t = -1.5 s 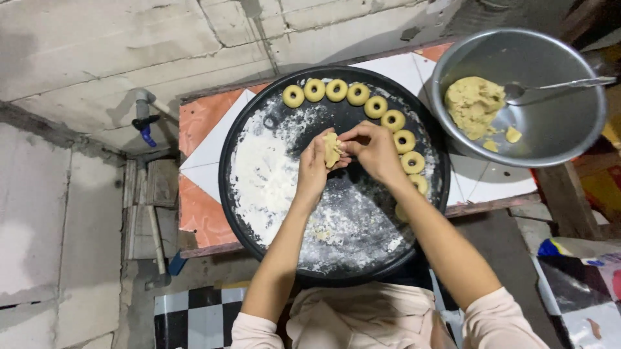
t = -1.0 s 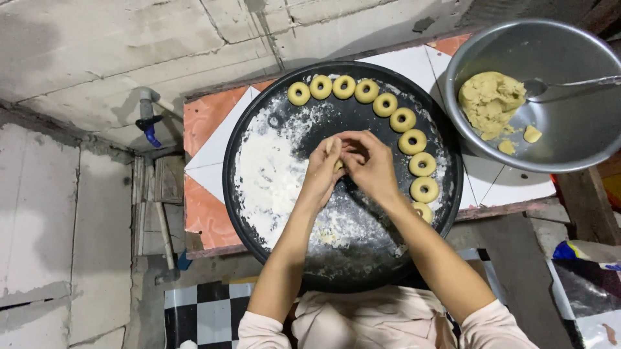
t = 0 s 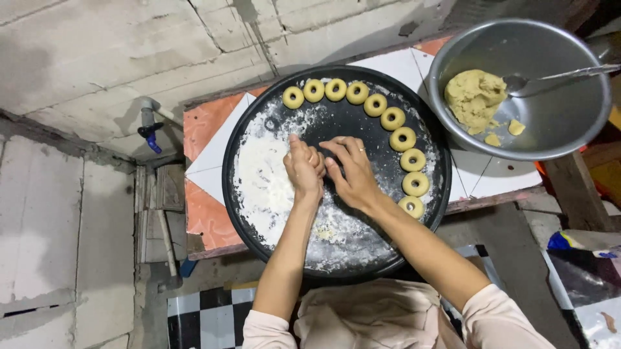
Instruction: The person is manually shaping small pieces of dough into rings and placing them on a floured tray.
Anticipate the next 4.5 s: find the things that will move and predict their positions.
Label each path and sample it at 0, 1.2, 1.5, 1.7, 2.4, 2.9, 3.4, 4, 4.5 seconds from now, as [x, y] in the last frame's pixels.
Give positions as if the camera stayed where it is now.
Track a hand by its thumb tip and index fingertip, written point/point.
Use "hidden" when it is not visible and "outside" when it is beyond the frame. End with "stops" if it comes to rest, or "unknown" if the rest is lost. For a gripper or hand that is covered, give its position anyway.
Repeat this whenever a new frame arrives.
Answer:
small piece of yellow dough: hidden [345, 140] [339, 138] [334, 136] [267, 143] [283, 153] [295, 149] [314, 151] [346, 128]
left hand: [290, 135]/[305, 164] [324, 130]/[324, 124] [337, 139]/[322, 122] [349, 142]/[325, 114] [259, 140]/[264, 130] [254, 142]/[285, 158] [281, 131]/[293, 152] [279, 139]/[298, 119] [287, 131]/[313, 115]
right hand: [331, 160]/[322, 146] [355, 105]/[337, 139] [362, 111]/[356, 141] [351, 114]/[329, 118] [330, 145]/[323, 130] [327, 144]/[321, 134] [325, 136]/[318, 128] [304, 155]/[302, 129] [339, 123]/[332, 126]

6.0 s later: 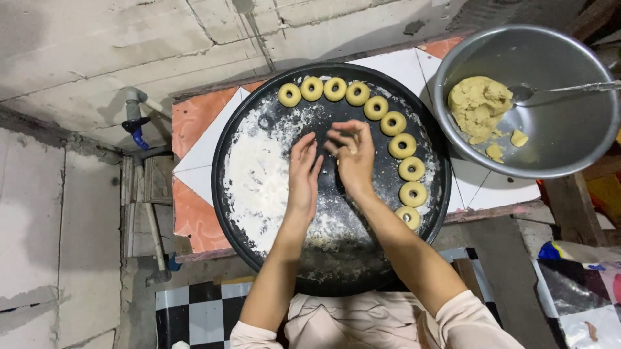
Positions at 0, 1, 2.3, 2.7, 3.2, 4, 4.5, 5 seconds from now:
small piece of yellow dough: hidden hidden [341, 149] [356, 145] [358, 151] [311, 156] [313, 162] [319, 155]
left hand: [312, 147]/[313, 134] [281, 142]/[303, 172] [280, 138]/[315, 124] [284, 140]/[317, 129] [343, 149]/[334, 123] [291, 137]/[314, 168] [308, 151]/[293, 134] [287, 135]/[314, 124]
right hand: [341, 157]/[343, 125] [333, 138]/[319, 132] [342, 139]/[329, 139] [359, 127]/[352, 127] [354, 139]/[362, 109] [343, 134]/[335, 124] [346, 137]/[338, 126] [312, 164]/[310, 146]

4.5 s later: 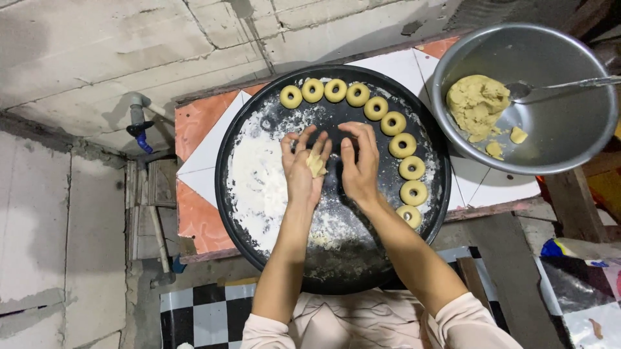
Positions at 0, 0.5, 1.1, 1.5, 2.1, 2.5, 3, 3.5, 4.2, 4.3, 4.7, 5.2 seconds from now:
small piece of yellow dough: [315, 164] [322, 157] [339, 151] [343, 152] [349, 154] [353, 156] [312, 163] [310, 163] [307, 163] [317, 156] [329, 157] [344, 158]
left hand: [311, 153]/[296, 137] [290, 137]/[316, 127] [328, 143]/[335, 139] [329, 144]/[339, 142] [344, 152]/[331, 134] [365, 162]/[354, 130] [289, 141]/[320, 148] [272, 145]/[292, 165] [262, 149]/[295, 128] [270, 145]/[302, 129] [304, 143]/[317, 139] [349, 157]/[339, 128]
right hand: [347, 139]/[340, 128] [315, 166]/[312, 147] [340, 146]/[327, 143] [341, 136]/[345, 171] [338, 151]/[345, 135] [377, 125]/[362, 111] [360, 131]/[341, 122] [341, 152]/[325, 139] [303, 174]/[295, 150] [314, 162]/[306, 138] [356, 125]/[353, 160] [345, 154]/[354, 124]

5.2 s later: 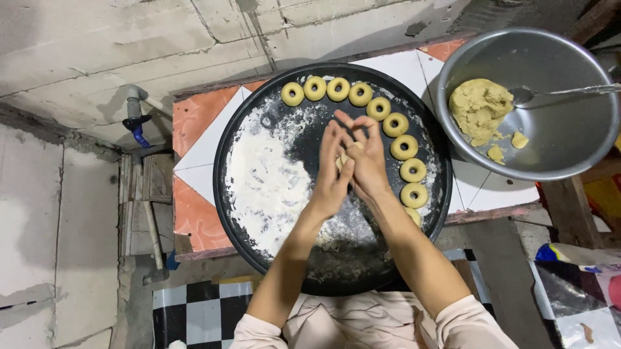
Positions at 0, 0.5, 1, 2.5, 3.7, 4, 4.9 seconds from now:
small piece of yellow dough: [346, 158] [320, 151] [309, 167] [364, 131] [319, 147] [318, 151] [312, 162]
left hand: [353, 158]/[342, 128] [327, 146]/[331, 139] [282, 145]/[301, 172] [325, 149]/[324, 134] [320, 142]/[329, 138] [291, 138]/[307, 170] [315, 145]/[307, 120]
right hand: [348, 154]/[357, 124] [360, 127]/[343, 119] [343, 137]/[331, 134] [360, 123]/[364, 150] [385, 117]/[350, 104] [370, 122]/[345, 117] [304, 175]/[306, 138]

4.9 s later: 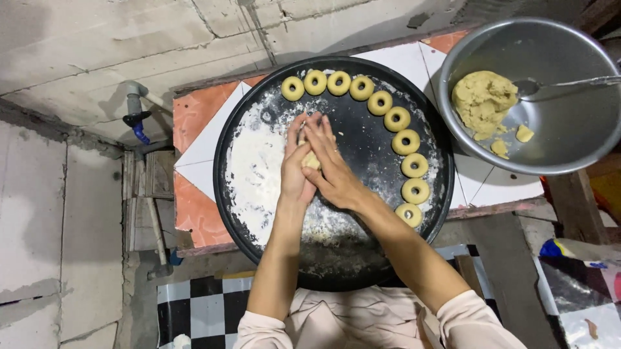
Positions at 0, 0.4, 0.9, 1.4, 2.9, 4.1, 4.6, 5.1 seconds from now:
small piece of yellow dough: [310, 158] [338, 137] [341, 157] [353, 144] [327, 119] [345, 122] [337, 131] [355, 124]
left hand: [314, 140]/[305, 115] [298, 133]/[319, 119] [312, 136]/[326, 128] [326, 142]/[329, 137] [309, 143]/[310, 139] [314, 140]/[313, 136] [317, 141]/[318, 137] [322, 143]/[324, 140]
right hand: [303, 171]/[304, 134] [333, 138]/[322, 132] [339, 125]/[340, 154] [349, 146]/[347, 129] [336, 123]/[327, 116] [340, 128]/[344, 113] [344, 123]/[335, 123] [356, 123]/[350, 109]

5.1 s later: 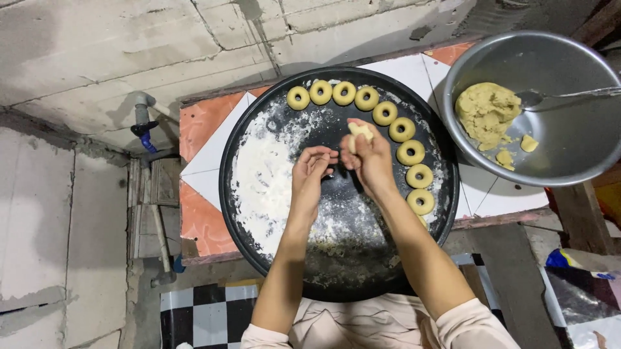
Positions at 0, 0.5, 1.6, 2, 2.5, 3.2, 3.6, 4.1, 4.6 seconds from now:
small piece of yellow dough: [359, 135] [367, 149] [339, 158] [328, 170] [315, 185] [349, 145] [336, 148] [319, 153] [299, 162]
left hand: [327, 154]/[329, 151] [332, 155]/[334, 151] [350, 165]/[344, 147] [289, 148]/[310, 176] [271, 149]/[289, 171] [261, 145]/[296, 123] [288, 145]/[315, 129] [329, 154]/[325, 134] [275, 150]/[303, 174]
right hand: [361, 134]/[355, 120] [368, 124]/[361, 140] [359, 137]/[340, 124] [341, 139]/[324, 136] [333, 149]/[320, 145] [343, 135]/[333, 129] [376, 118]/[369, 154] [368, 122]/[330, 115] [346, 137]/[328, 136]

